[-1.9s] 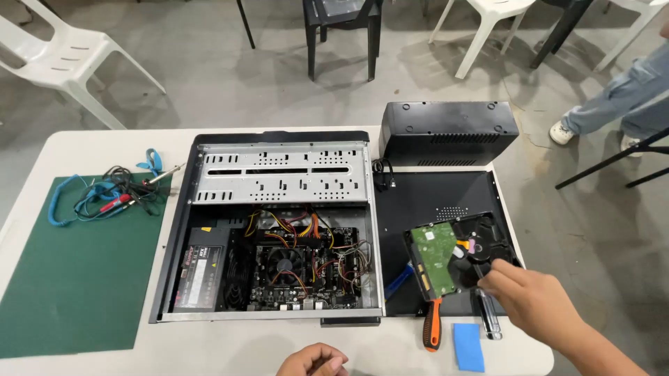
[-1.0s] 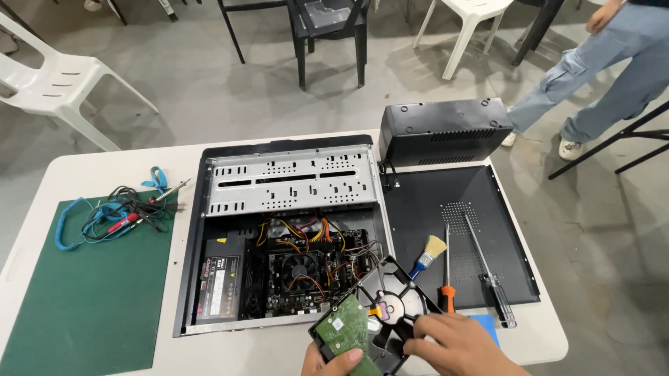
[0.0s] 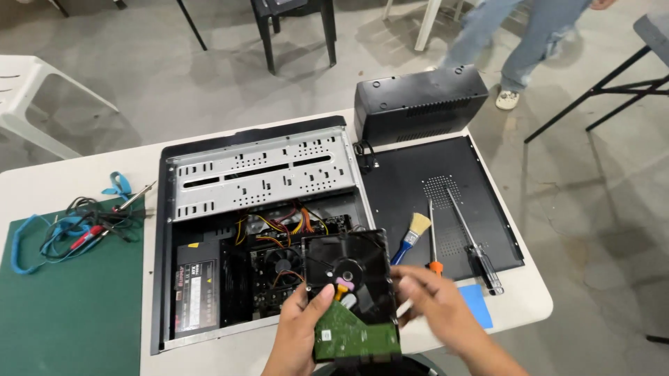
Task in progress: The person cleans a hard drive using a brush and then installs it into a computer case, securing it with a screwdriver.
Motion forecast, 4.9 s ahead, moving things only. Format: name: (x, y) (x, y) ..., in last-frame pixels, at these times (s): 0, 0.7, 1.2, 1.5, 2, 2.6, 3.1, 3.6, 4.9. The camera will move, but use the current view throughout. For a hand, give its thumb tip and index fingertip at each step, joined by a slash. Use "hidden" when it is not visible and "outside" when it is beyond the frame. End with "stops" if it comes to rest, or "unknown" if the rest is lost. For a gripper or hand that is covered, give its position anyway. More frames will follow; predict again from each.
hard drive with green circuit board: (350, 296) (342, 283) (348, 275) (365, 271) (325, 252) (280, 241) (281, 270) (280, 274) (281, 258)
paintbrush with blue and yellow handle: (406, 247) (510, 258) (454, 325) (396, 367) (363, 247) (288, 295) (298, 261) (273, 302) (352, 273)
left hand: (329, 286)/(336, 279) (313, 276)/(326, 267) (319, 274)/(318, 298) (333, 275)/(341, 290) (296, 227)/(304, 227) (248, 247)/(268, 258) (255, 252)/(270, 264) (265, 264)/(274, 253) (284, 274)/(270, 250)
right hand: (402, 280)/(386, 274) (446, 240)/(464, 244) (401, 288)/(390, 292) (349, 364)/(352, 358) (318, 226)/(310, 219) (238, 269)/(234, 271) (294, 235)/(268, 221) (222, 270)/(214, 264) (280, 276)/(276, 269)

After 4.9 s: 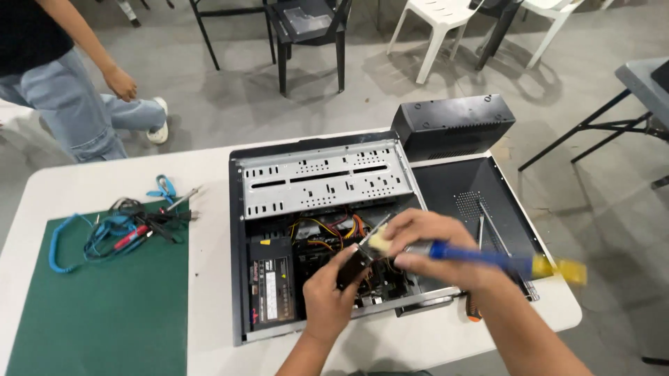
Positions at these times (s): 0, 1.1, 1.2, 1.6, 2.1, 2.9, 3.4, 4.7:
hard drive with green circuit board: (361, 256) (363, 257) (363, 259) (362, 253) (342, 245) (355, 249) (357, 256) (356, 257)
paintbrush with blue and yellow handle: (470, 257) (419, 269) (415, 274) (389, 326) (413, 342) (421, 352) (432, 344) (445, 350)
left hand: (362, 271)/(352, 248) (330, 249)/(330, 277) (331, 248)/(333, 277) (325, 249)/(327, 278) (310, 247)/(336, 248) (327, 253)/(362, 248) (326, 256)/(364, 250) (324, 257)/(362, 255)
right hand: (395, 262)/(390, 256) (391, 242)/(390, 239) (386, 263)/(384, 268) (353, 305)/(356, 300) (380, 305)/(380, 309) (380, 332)/(378, 333) (390, 312)/(388, 313) (394, 310)/(395, 301)

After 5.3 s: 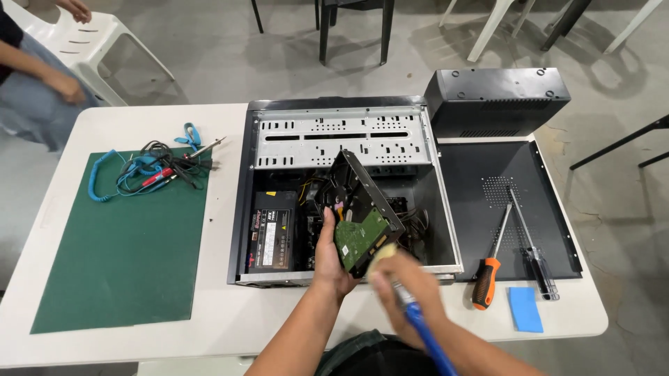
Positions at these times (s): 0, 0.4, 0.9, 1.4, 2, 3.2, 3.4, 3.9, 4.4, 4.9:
hard drive with green circuit board: (361, 214) (362, 213) (374, 230) (366, 241) (373, 249) stops
paintbrush with blue and yellow handle: (416, 319) (450, 304) (514, 255) (471, 282) (469, 278) (577, 188) (601, 168) (423, 223) (424, 247) (418, 242)
left hand: (327, 209)/(366, 213) (334, 206)/(369, 209) (354, 224)/(362, 218) (343, 228)/(351, 222) (352, 235)/(355, 246) (354, 230)/(361, 229) (354, 230)/(360, 227) (355, 227)/(361, 230) (354, 227)/(361, 234) (348, 228)/(347, 228)
right hand: (377, 273)/(371, 278) (413, 252)/(407, 236) (426, 207)/(422, 216) (400, 249)/(411, 255) (405, 235)/(420, 241) unknown

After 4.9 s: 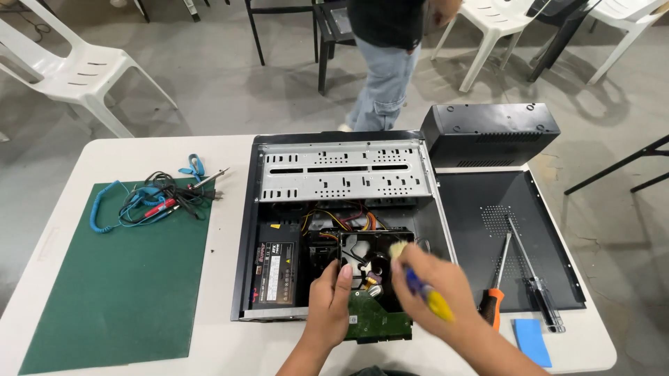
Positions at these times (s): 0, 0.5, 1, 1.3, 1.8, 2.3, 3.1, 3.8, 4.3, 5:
hard drive with green circuit board: (375, 286) (378, 290) (377, 290) (375, 288) (379, 278) (381, 285) (379, 282) (380, 285) (379, 285) (364, 253)
paintbrush with blue and yellow handle: (418, 285) (422, 294) (415, 299) (415, 296) (415, 328) (444, 308) (440, 298) (447, 278) (440, 291) outside
left hand: (349, 269)/(347, 267) (350, 271)/(352, 291) (351, 272)/(351, 293) (350, 268)/(351, 290) (350, 266)/(350, 291) (351, 267)/(350, 292) (348, 262)/(350, 288) (350, 268)/(350, 292) (348, 268)/(349, 291) (325, 257)/(352, 259)
right hand: (395, 266)/(406, 271) (396, 286)/(407, 287) (402, 275)/(409, 276) (401, 278)/(410, 283) (380, 306)/(387, 300) (405, 300)/(414, 307) (409, 274)/(416, 279) (405, 282)/(410, 292) (389, 285)/(395, 295) (379, 352)/(389, 332)

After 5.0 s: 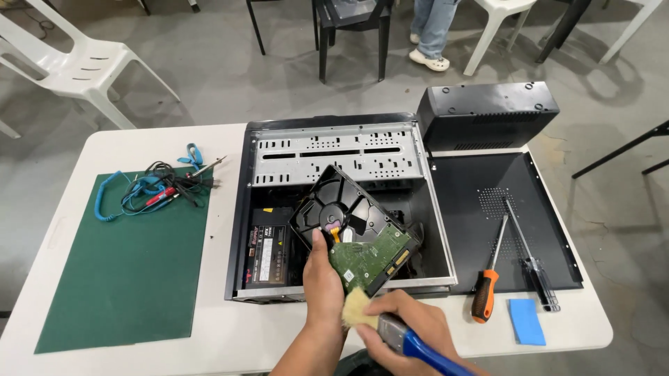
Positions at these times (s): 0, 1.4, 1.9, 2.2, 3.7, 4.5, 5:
hard drive with green circuit board: (354, 230) (349, 242) (356, 239) (354, 242) stops
paintbrush with blue and yellow handle: (420, 350) (461, 322) (425, 355) (431, 353) (487, 310) (471, 331) (439, 341)
left hand: (315, 233)/(343, 236) (315, 240)/(336, 236) (322, 238)/(346, 236) (323, 239)/(344, 240) (318, 240)/(329, 239) stops
right hand: (367, 323)/(376, 304) (399, 287)/(401, 294) (383, 340)/(388, 329) (389, 316)/(390, 319) (427, 264)/(427, 276) (413, 292)/(412, 301) (392, 299)/(396, 313)

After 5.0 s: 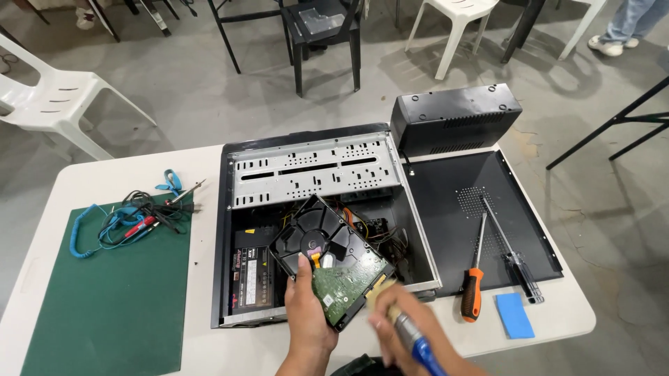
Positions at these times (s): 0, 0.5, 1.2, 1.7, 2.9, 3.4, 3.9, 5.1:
hard drive with green circuit board: (331, 261) (395, 262) (564, 278) (617, 298) (348, 270) (335, 285) (339, 285) (347, 282)
paintbrush with blue and yellow handle: (420, 349) (547, 352) outside hidden (443, 359) (509, 350) (429, 344) (413, 363)
left hand: (299, 258)/(312, 258) (359, 250)/(371, 252) (500, 250)/(510, 241) (547, 259)/(556, 254) (318, 271)/(323, 277) (309, 275)/(298, 287) (316, 275)/(314, 270) (324, 276)/(326, 267)
right hand: (372, 312)/(378, 325) (497, 310)/(493, 310) outside unknown

